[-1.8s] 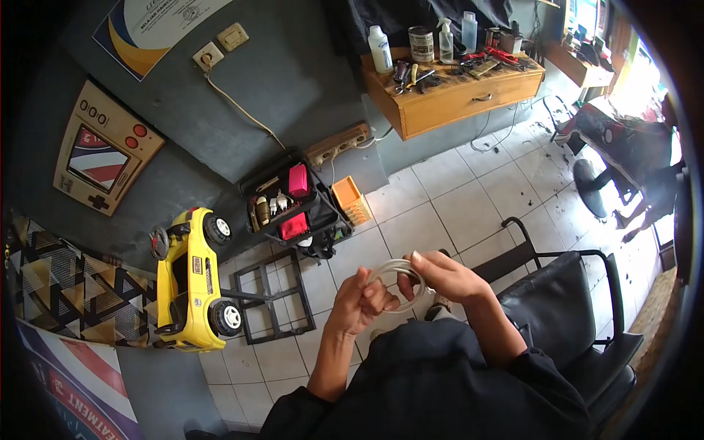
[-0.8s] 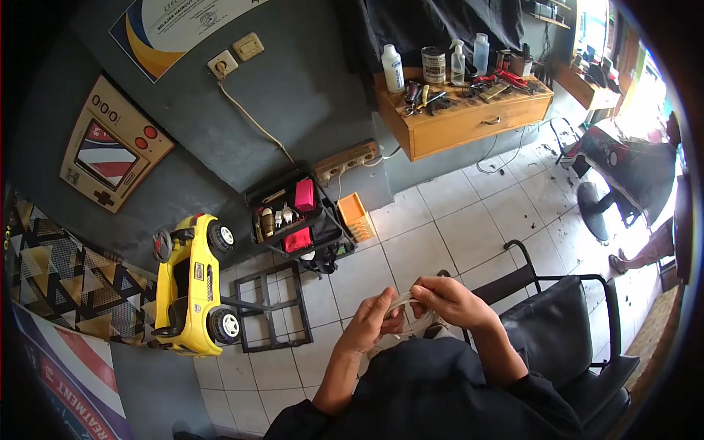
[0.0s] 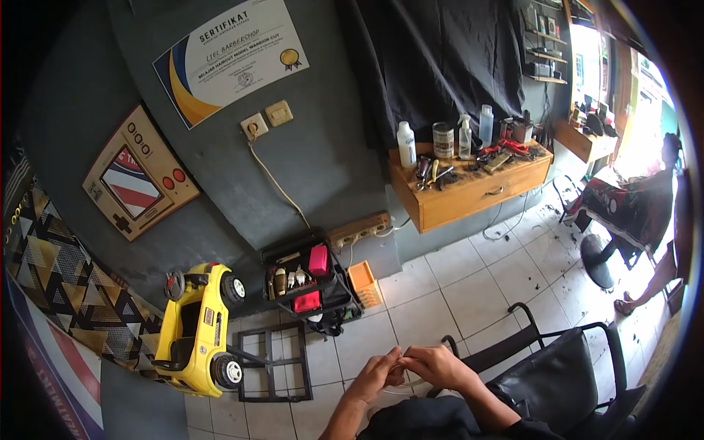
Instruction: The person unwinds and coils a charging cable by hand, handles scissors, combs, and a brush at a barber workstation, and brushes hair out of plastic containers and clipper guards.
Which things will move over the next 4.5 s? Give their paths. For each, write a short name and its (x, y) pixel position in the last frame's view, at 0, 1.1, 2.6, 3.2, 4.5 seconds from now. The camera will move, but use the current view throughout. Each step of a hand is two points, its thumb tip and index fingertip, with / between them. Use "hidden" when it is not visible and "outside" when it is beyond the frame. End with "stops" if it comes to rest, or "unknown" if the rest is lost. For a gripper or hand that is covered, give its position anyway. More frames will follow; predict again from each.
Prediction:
white charging cable: (403, 374) (408, 362) (417, 352) (399, 378) (410, 378)
left hand: (395, 346)/(405, 368) (393, 335)/(400, 360) (396, 337)/(405, 362) (378, 351)/(401, 364) (396, 350)/(404, 373)
right hand: (407, 360)/(407, 360) (414, 335)/(415, 347) (423, 340)/(426, 339) (395, 359)/(402, 363) (415, 366)/(415, 362)

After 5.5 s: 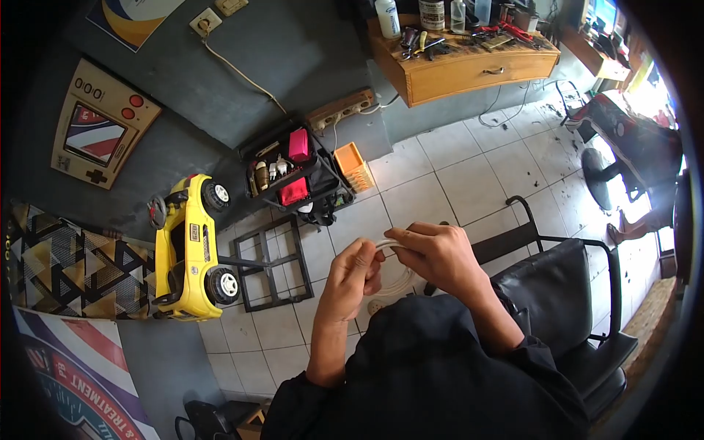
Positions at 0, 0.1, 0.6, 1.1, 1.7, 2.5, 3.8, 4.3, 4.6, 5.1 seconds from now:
white charging cable: (391, 267) (383, 266) (316, 249) (392, 255) (367, 244) (319, 226) (390, 287) (379, 262) (382, 297) (382, 304)
left hand: (367, 243)/(382, 264) (353, 239)/(366, 259) (274, 235)/(296, 243) (354, 237)/(377, 252) (329, 231)/(350, 242) (282, 222)/(304, 226) (368, 258)/(384, 283) (347, 240)/(358, 264) (340, 260)/(369, 269) (359, 286)/(373, 305)
right hand: (403, 251)/(393, 234) (396, 253)/(390, 236) (452, 227)/(449, 225) (399, 237)/(383, 225) (394, 295)/(393, 275) (415, 312)/(420, 307) (388, 285)/(391, 280) (398, 250)/(390, 242) (385, 277)/(377, 267) (375, 296)/(374, 283)

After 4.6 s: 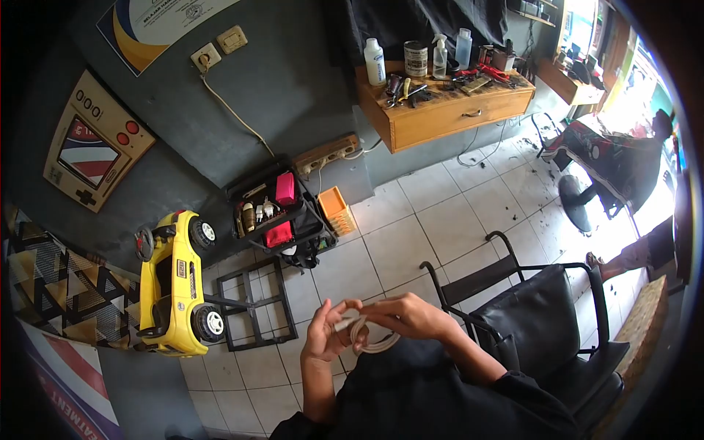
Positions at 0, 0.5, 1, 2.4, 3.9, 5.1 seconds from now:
white charging cable: (374, 332) (374, 339) (332, 306) (310, 311) (290, 317) (297, 181)
left hand: (333, 300)/(360, 307) (351, 324)/(364, 341) (284, 295)/(303, 310) (281, 315)/(306, 316) (262, 307)/(298, 321) (273, 182)/(284, 182)
right hand: (376, 314)/(368, 305) (368, 331)/(366, 320) (383, 299)/(384, 295) (339, 332)/(347, 339) (294, 305)/(291, 301) (332, 183)/(330, 179)

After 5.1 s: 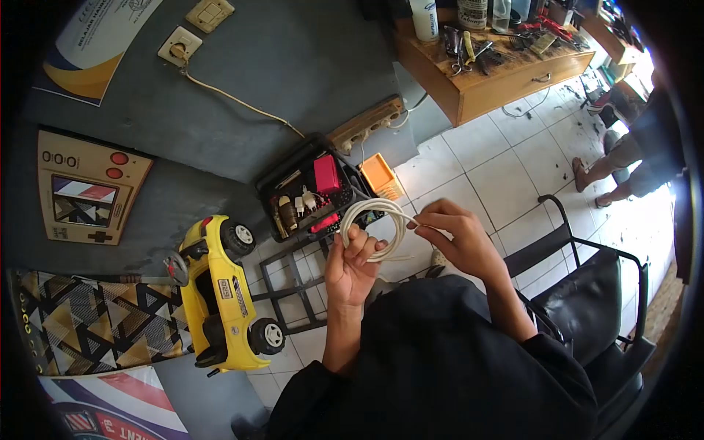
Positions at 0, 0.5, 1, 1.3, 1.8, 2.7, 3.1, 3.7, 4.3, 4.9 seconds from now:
white charging cable: (373, 229) (362, 234) (370, 234) (365, 242) (367, 250) (367, 283) (364, 255) (363, 258) (352, 268) (349, 277)
left hand: (335, 232)/(353, 233) (323, 239)/(333, 241) (345, 242)/(358, 231) (354, 249)/(361, 229) (359, 266)/(358, 242) (354, 257)/(368, 264) (330, 241)/(347, 235) (343, 254)/(354, 244) (332, 246)/(352, 249) (330, 249)/(344, 242)
right hand: (424, 229)/(419, 221) (391, 234)/(386, 237) (409, 243)/(385, 237) (377, 256)/(374, 249) (383, 250)/(380, 241) (373, 287)/(370, 261) (389, 252)/(384, 231) (355, 270)/(359, 229) (346, 269)/(351, 242) (343, 275)/(348, 256)

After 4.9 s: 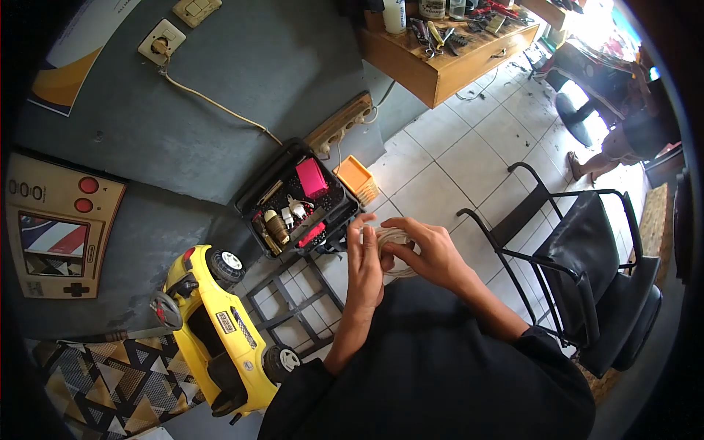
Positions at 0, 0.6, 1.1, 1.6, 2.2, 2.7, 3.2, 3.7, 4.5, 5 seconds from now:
white charging cable: (395, 251) (405, 246) (405, 245) (410, 247) (373, 241) (338, 263) (332, 257) (301, 214) (291, 206) (286, 206)
left hand: (365, 227)/(377, 219) (374, 230)/(396, 222) (378, 229)/(393, 211) (368, 224)/(397, 216) (336, 240)/(358, 240) (313, 267)/(328, 260) (316, 259)/(314, 247) (295, 223)/(288, 218) (281, 203)/(280, 202) (275, 202)/(278, 203)
right hand: (391, 248)/(390, 227) (411, 232)/(409, 222) (410, 228)/(411, 218) (419, 219)/(413, 223) (389, 228)/(378, 218) (333, 256)/(330, 244) (334, 256)/(337, 248) (302, 210)/(307, 205) (285, 204)/(301, 207) (285, 206)/(297, 202)

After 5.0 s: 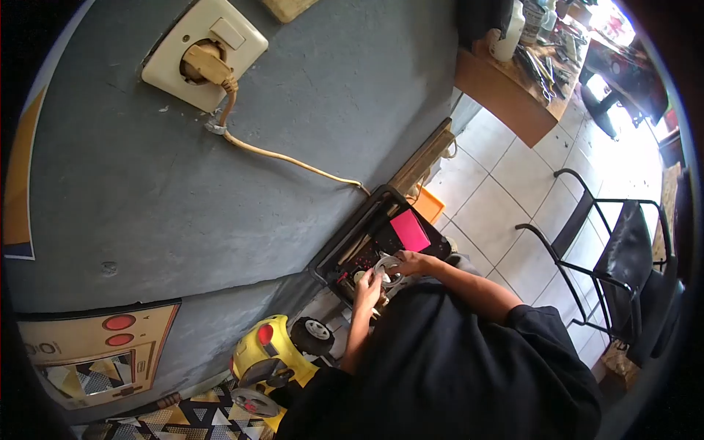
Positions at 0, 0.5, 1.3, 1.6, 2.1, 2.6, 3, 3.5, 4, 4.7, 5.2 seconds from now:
white charging cable: (388, 271) (402, 267) (396, 266) (399, 268) (399, 249) (396, 248) (389, 263) (394, 260) (403, 260) stops
left hand: (380, 272)/(378, 268) (396, 276)/(387, 266) (391, 277)/(386, 268) (396, 277)/(389, 269) (400, 273)/(395, 269) (409, 286)/(409, 282) (393, 284)/(392, 277) (398, 274)/(383, 271) (403, 268)/(403, 268) (404, 263)/(408, 267) (413, 275)/(399, 265)
right hand: (387, 271)/(394, 260) (400, 266)/(408, 255) (394, 280)/(395, 252) (398, 273)/(401, 253) (400, 284)/(398, 265) (403, 271)/(396, 249) (393, 280)/(393, 269) (407, 298)/(405, 284) (421, 296)/(414, 282) (425, 290)/(419, 277) (439, 293)/(429, 273)

